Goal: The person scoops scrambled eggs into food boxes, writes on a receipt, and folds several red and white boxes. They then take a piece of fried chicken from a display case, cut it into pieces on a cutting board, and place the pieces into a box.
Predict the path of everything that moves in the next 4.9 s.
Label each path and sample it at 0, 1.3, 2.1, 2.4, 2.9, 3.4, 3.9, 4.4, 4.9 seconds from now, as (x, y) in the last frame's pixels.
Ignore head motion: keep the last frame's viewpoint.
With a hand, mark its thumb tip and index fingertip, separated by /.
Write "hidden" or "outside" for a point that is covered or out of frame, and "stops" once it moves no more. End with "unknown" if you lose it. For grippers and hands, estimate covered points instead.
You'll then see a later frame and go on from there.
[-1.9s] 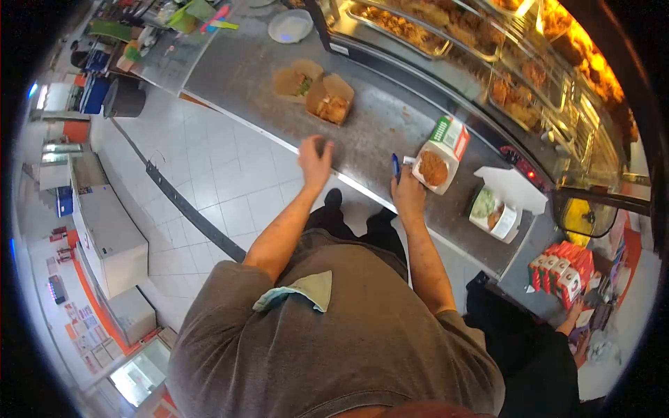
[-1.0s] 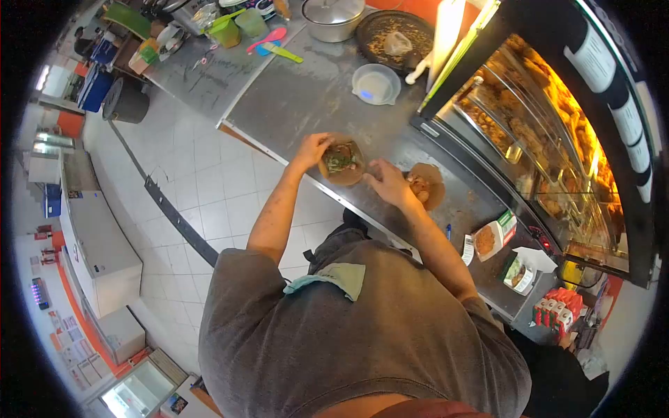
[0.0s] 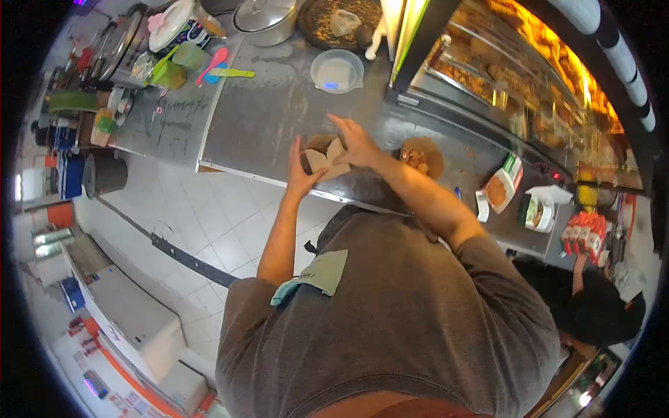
brown paper box with greens: (326, 157) (409, 192) (595, 223) (596, 197) (590, 155) hidden hidden hidden hidden
left hand: (326, 165)/(305, 140) (384, 182)/(374, 158) (612, 185)/(626, 184) (602, 178)/(619, 172) (576, 366)/(577, 362) (601, 348)/(612, 322) outside (265, 283)/(266, 246) (129, 184)/(127, 179)
right hand: (335, 156)/(328, 130) (401, 192)/(418, 165) (599, 230)/(598, 226) (599, 201)/(599, 203) (596, 147)/(597, 160) (588, 154)/(595, 165) (595, 179)/(594, 187) (375, 115)/(382, 109) (134, 141)/(135, 141)

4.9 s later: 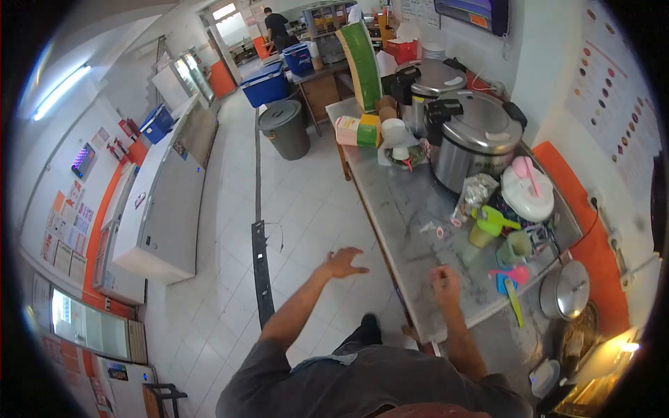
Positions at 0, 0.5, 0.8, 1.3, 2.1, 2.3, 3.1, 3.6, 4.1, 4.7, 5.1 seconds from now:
white takeout box with green and red print: (347, 131) (347, 131) (349, 131) (351, 136) (377, 130) (402, 183) (496, 335) stops
left hand: (368, 273)/(360, 251) (347, 141)/(338, 132) (344, 129)/(337, 118) (346, 126)/(337, 123) (357, 128)/(352, 115) (382, 167)/(391, 168) (543, 341)/(543, 331) (579, 354)/(577, 349) outside outside (494, 406)/(503, 393)
right hand: (436, 273)/(435, 272) (364, 147)/(369, 133) (344, 129)/(347, 115) (351, 134)/(354, 118) (372, 115)/(378, 104) (407, 158)/(408, 156) outside outside unknown

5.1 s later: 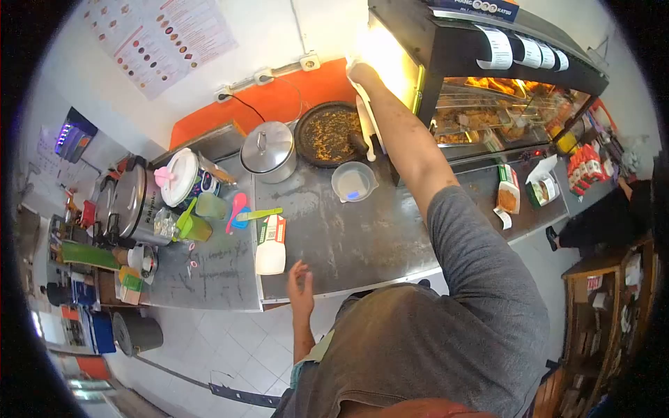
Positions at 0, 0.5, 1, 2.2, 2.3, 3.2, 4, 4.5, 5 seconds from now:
white cutting board: (366, 104) (375, 125) (344, 250) stops
white-handled kitchen knife: (365, 127) (365, 127) (365, 127) (365, 127) (365, 127) (365, 127) (365, 127) (363, 125) (387, 137)
left hand: (312, 273)/(301, 261) (280, 255)/(277, 245) (333, 173)/(338, 157) (462, 228)/(454, 210) (438, 262)/(428, 246) (392, 296)/(382, 288) (311, 290)/(305, 283) (303, 303)/(297, 297) (299, 290)/(294, 285)
right hand: (343, 70)/(352, 70) (379, 156)/(385, 144) (296, 290)/(290, 279) (479, 77)/(481, 69) (461, 52)/(461, 41) (484, 46)/(484, 36) (349, 250)/(353, 250) (356, 124)/(363, 124) (368, 127)/(371, 131)

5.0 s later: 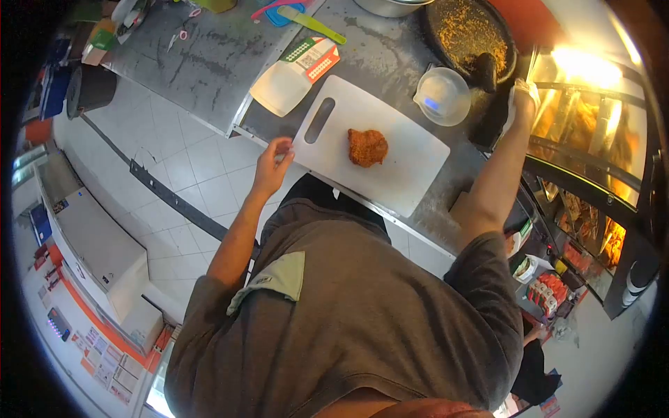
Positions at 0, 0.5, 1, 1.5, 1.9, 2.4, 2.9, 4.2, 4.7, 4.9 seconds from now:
white-handled kitchen knife: (512, 104) (367, 160) (370, 158) (381, 150) (385, 144) (398, 142) (404, 131) stops
fried chicken cutlet: (367, 147) (367, 147) (367, 147) (367, 147) (367, 147) (367, 147) (367, 147) (285, 103) (277, 96) (277, 93)
left hand: (292, 153)/(290, 142) (393, 124)/(392, 113) (404, 122)/(400, 112) (414, 109)/(409, 105) (414, 93)/(407, 95) (423, 86)/(415, 90) (393, 77)/(385, 68) (253, 91)/(267, 84) (250, 82)/(260, 77) (255, 81)/(259, 80)
right hand: (514, 81)/(511, 85) (366, 180)/(372, 180) (369, 185)/(375, 176) (376, 188)/(389, 165) (387, 179)/(394, 159) (404, 170)/(406, 161) (409, 169)/(416, 159) (299, 96)/(304, 83) (437, 130)/(439, 135) (440, 124)/(435, 129)

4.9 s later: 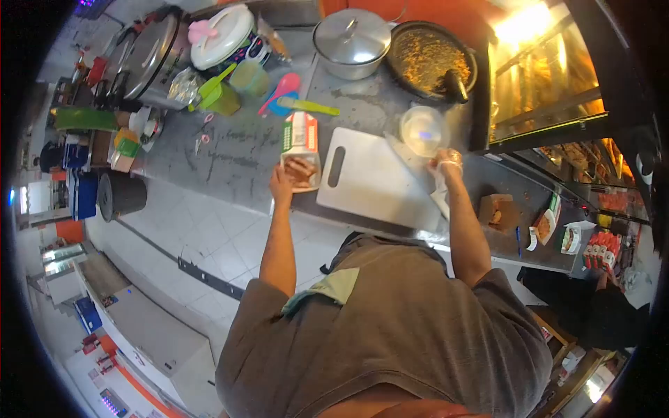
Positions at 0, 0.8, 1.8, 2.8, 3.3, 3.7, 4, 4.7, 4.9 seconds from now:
white cutting board: (380, 179) (380, 179) (380, 179) (380, 179) (380, 179) (380, 179) (380, 179) (390, 219) (395, 224)
white-handled kitchen knife: (418, 172) (418, 172) (418, 172) (418, 172) (418, 172) (418, 172) (420, 170) (444, 198) (454, 181)
left hand: (280, 166)/(282, 164) (341, 193)/(322, 186) (298, 238)/(287, 231) (298, 196)/(287, 187) (299, 212)/(294, 207) (330, 210)/(319, 202) (335, 202)/(321, 200) (343, 245)/(338, 236) (345, 253)/(340, 242)
right hand: (437, 149)/(435, 154) (453, 135)/(456, 137) (315, 166)/(319, 160) (295, 177)/(303, 162) (305, 169)/(308, 159) (383, 182)/(386, 178) (445, 211)/(448, 204) (460, 235)/(462, 227) (470, 218)/(472, 210)

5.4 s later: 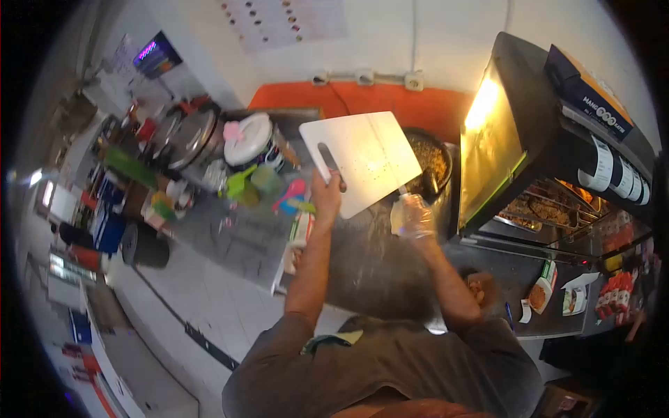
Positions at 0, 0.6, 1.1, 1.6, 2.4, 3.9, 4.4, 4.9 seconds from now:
white takeout box with green and red print: (299, 242) (299, 242) (299, 242) (299, 242) (343, 264) (427, 283) (422, 290) (425, 289)
white cutting board: (361, 161) (343, 123) (452, 143) (458, 155) stops
white-handled kitchen knife: (403, 191) (406, 156) (404, 163) stops
fried chicken cutlet: (296, 258) (296, 258) (296, 258) (296, 258) (344, 279) (420, 296) (416, 296) hidden
left hand: (334, 175)/(331, 173) (316, 135)/(313, 128) (446, 120)/(445, 117) (411, 183)/(397, 169) (328, 282)/(330, 277) (428, 260)/(421, 254) (403, 276)/(420, 275) (429, 294)/(441, 279)
right hand: (406, 207)/(403, 201) (392, 169)/(400, 173) (441, 259)/(442, 255) (573, 237)/(585, 233) (468, 245)/(479, 241) (443, 278)/(453, 278) (440, 298)/(440, 283) (437, 297)/(440, 290)

